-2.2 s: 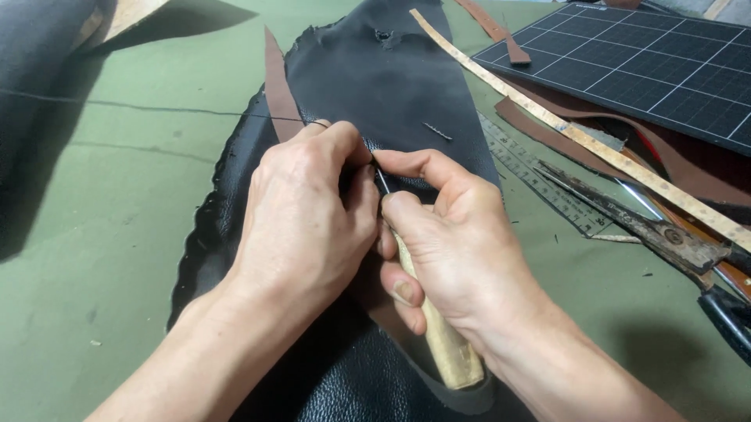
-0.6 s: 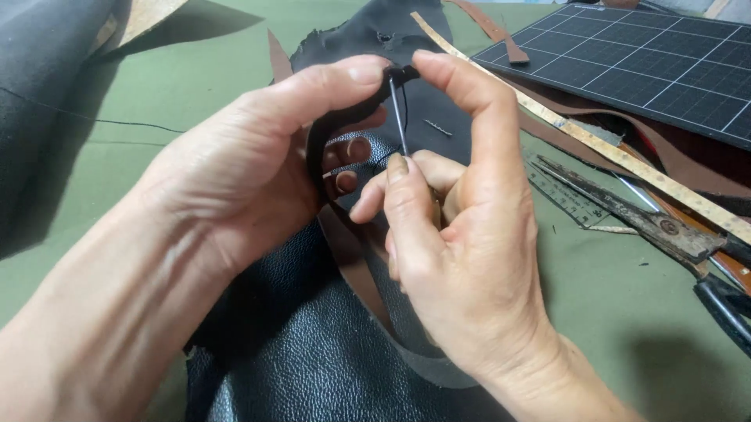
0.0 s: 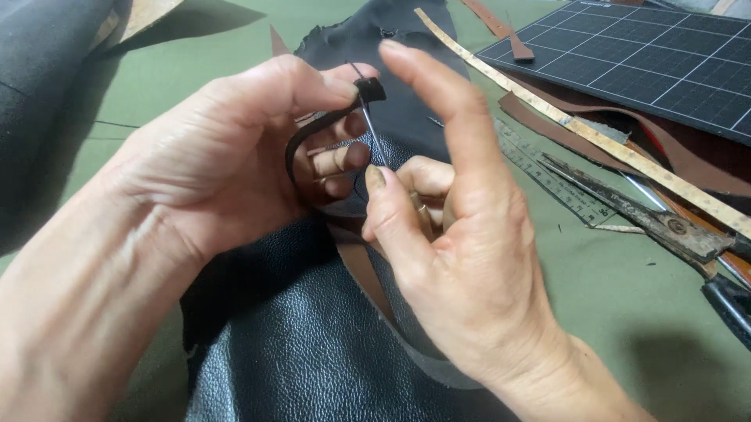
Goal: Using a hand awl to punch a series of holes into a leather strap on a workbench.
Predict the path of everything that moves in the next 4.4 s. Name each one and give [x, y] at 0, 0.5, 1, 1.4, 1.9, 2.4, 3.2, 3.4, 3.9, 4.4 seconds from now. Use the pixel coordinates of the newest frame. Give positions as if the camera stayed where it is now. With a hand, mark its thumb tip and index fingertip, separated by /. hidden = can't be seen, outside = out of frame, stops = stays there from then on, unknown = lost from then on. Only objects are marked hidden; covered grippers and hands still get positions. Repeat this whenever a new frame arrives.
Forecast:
wooden-handled awl: [413, 211] [419, 210] [419, 206] [417, 210] [417, 218] [416, 217] [427, 222] [431, 212] [429, 210] [420, 213]
long brown leather strap: [364, 275] [371, 282] [369, 281] [369, 280] [370, 284] [367, 285] [376, 292] [373, 286] [367, 279] [362, 281]
black thread: [111, 123] [116, 106] [120, 96] [123, 96] [126, 94] [131, 95] [132, 100] [137, 112] [157, 130] [165, 135]
left hand: [350, 92]/[371, 81] [340, 93]/[349, 104] [331, 98]/[339, 99] [333, 99]/[291, 116] [327, 108]/[327, 100] [326, 104]/[288, 115] [355, 110]/[356, 90] [369, 98]/[361, 89] [369, 111]/[393, 107] [373, 121]/[389, 109]
right hand: [379, 179]/[395, 54] [385, 180]/[364, 80] [388, 183]/[369, 76] [387, 184]/[362, 70] [387, 188]/[354, 98] [389, 179]/[362, 91] [400, 177]/[380, 98] [400, 177]/[387, 92] [403, 173]/[381, 95] [401, 197]/[411, 72]

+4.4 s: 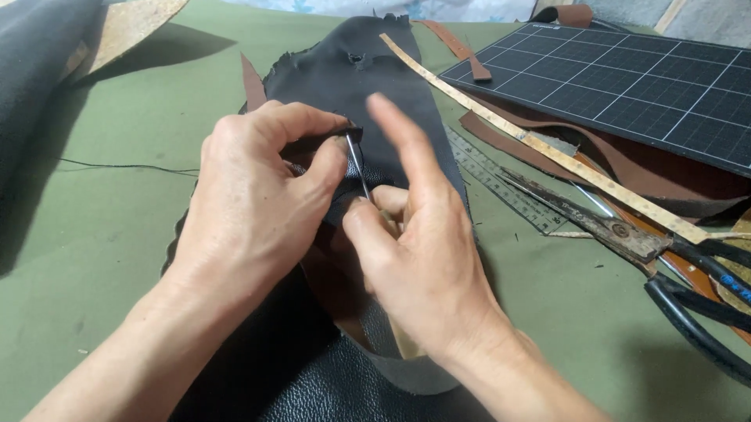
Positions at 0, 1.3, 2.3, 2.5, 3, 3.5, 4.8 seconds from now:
wooden-handled awl: [385, 229] [360, 254] [371, 240] [372, 238] stops
long brown leather strap: [334, 295] [317, 324] [311, 321] [313, 323] [319, 327] [311, 316] [317, 322]
left hand: [337, 145]/[353, 131] [294, 132]/[295, 120] [308, 147]/[309, 141] [309, 148]/[308, 143] [312, 147]/[311, 124] [320, 136]/[323, 145] [316, 151]/[311, 149]
right hand: [365, 214]/[371, 99] [335, 205]/[342, 109] [346, 229]/[319, 153] [347, 226]/[321, 157] [346, 217]/[325, 147] [342, 211]/[327, 140] [343, 225]/[327, 132]

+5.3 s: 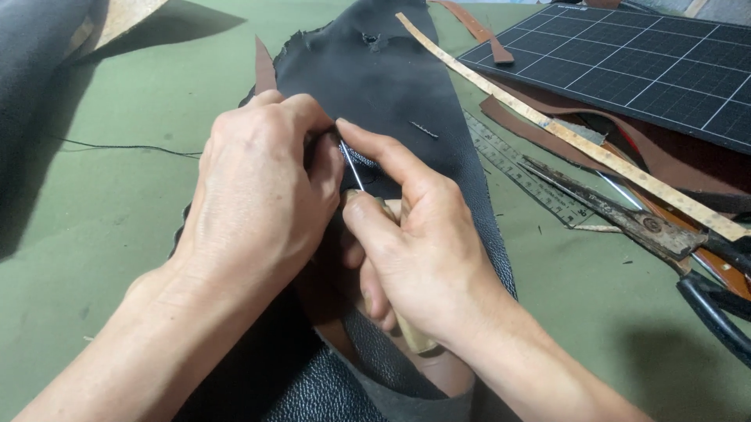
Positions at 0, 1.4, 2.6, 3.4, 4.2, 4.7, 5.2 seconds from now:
wooden-handled awl: [381, 223] [382, 238] [389, 223] [391, 236] [397, 249] [403, 243] [419, 236]
black thread: [141, 147] [156, 145] [131, 152] [146, 142] stops
left hand: [324, 140]/[319, 157] [328, 157]/[322, 185] [333, 120]/[340, 115] [330, 133]/[334, 133] [335, 144]/[332, 147] stops
right hand: [355, 204]/[332, 125] [357, 206]/[340, 141] [355, 190]/[346, 110] [359, 214]/[344, 133] [362, 204]/[343, 146] [363, 198]/[346, 150] [375, 183]/[363, 151]

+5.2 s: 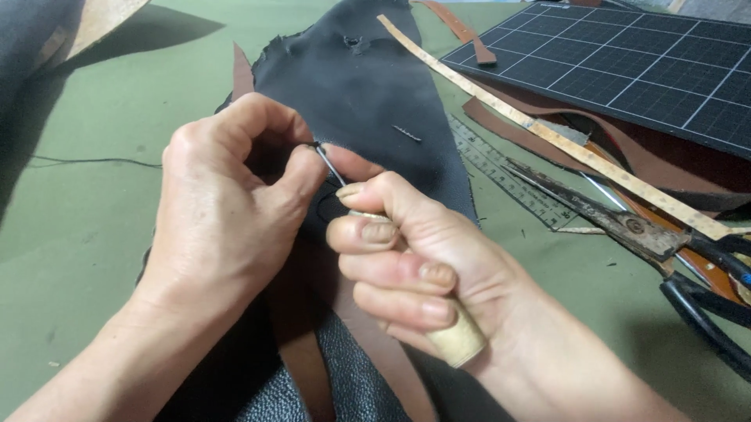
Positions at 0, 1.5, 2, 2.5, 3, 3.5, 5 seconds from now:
wooden-handled awl: [393, 246] [362, 220] [355, 227] [358, 218] [359, 227] [359, 238] [372, 231]
long brown leather strap: [296, 328] [289, 299] [290, 299] [294, 306] [293, 305] [294, 309] [291, 314]
black thread: [106, 161] [77, 168] [291, 154] [281, 168] [266, 168] [241, 170] [82, 164]
left hand: [305, 156]/[305, 162] [293, 95]/[293, 113] [271, 111]/[293, 127] [275, 101]/[276, 122] [266, 101]/[293, 102] [263, 113]/[287, 95] [312, 120]/[328, 113]
right hand: [346, 194]/[332, 161] [326, 209]/[316, 72] [319, 209]/[296, 98] [313, 208]/[299, 95] [324, 219]/[295, 96] [319, 223]/[294, 107] [334, 205]/[324, 114]

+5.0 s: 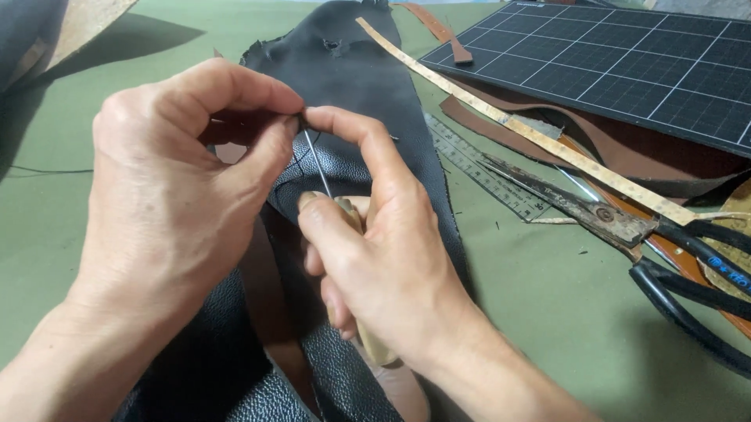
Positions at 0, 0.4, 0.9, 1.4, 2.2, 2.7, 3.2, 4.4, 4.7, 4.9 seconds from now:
wooden-handled awl: [347, 229] [345, 231] [341, 249] [344, 255] [337, 259] [338, 259] [352, 253] [341, 250] stops
long brown leather strap: [270, 311] [268, 311] [274, 325] [277, 332] [280, 329] [275, 328] [279, 329] stops
black thread: [59, 171] [60, 172] [60, 173] [53, 177] [72, 173] [64, 173] [76, 172] [75, 178] stops
left hand: [285, 124]/[300, 117] [284, 131]/[302, 120] [281, 130]/[296, 120] [271, 131]/[284, 128] [275, 145]/[279, 148] [268, 143]/[273, 148] [277, 154]/[285, 161] [278, 148]/[286, 141] [272, 139]/[277, 133] [276, 135]/[280, 130]
right hand: [308, 204]/[297, 117] [314, 220]/[306, 99] [313, 186]/[292, 119] [310, 167]/[277, 129] [305, 191]/[284, 128] [307, 194]/[280, 129] [325, 197]/[291, 150] [307, 189]/[289, 136] [299, 194]/[289, 119] [301, 193]/[286, 120]

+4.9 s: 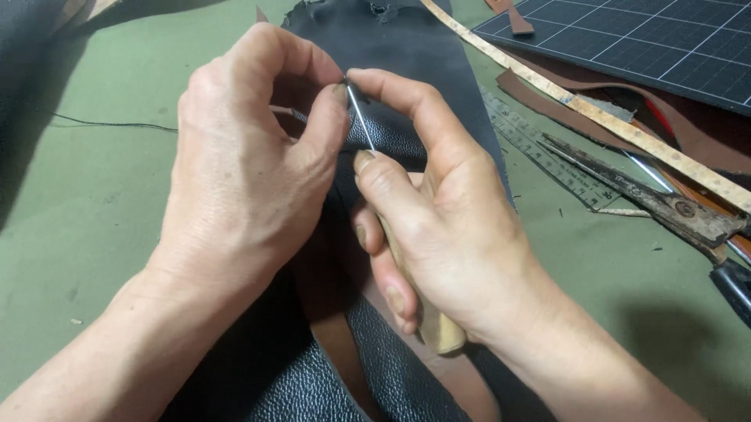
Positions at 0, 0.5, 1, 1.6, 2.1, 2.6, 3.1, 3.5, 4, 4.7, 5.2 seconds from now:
wooden-handled awl: [387, 225] [390, 231] [396, 233] [400, 238] [403, 220] [389, 228] [383, 222] [379, 209] [376, 209] [383, 206] [383, 210]
long brown leather strap: [326, 307] [326, 313] [326, 320] [332, 320] [329, 328] [313, 286] [322, 291] [318, 292] [320, 299] [326, 303] [334, 320]
black thread: [121, 124] [122, 118] [137, 113] [142, 111] [133, 117] [112, 114] [127, 113] [124, 113] [149, 104] [130, 107] [140, 108]
left hand: [332, 92]/[336, 87] [331, 92]/[339, 98] [334, 108]/[339, 112] [337, 110]/[344, 116] [333, 86]/[340, 92] [330, 51]/[329, 93] [324, 85]/[342, 99] [304, 97]/[343, 82] [310, 98]/[329, 82] [322, 70]/[356, 74] [340, 63]/[390, 59]
right hand: [358, 158]/[344, 76] [372, 165]/[345, 90] [373, 171]/[344, 108] [378, 177]/[346, 108] [374, 146]/[349, 78] [350, 145]/[336, 75] [339, 156]/[325, 84] [334, 172]/[319, 107] [347, 183]/[328, 105] [354, 176]/[341, 102] [346, 169]/[341, 107]

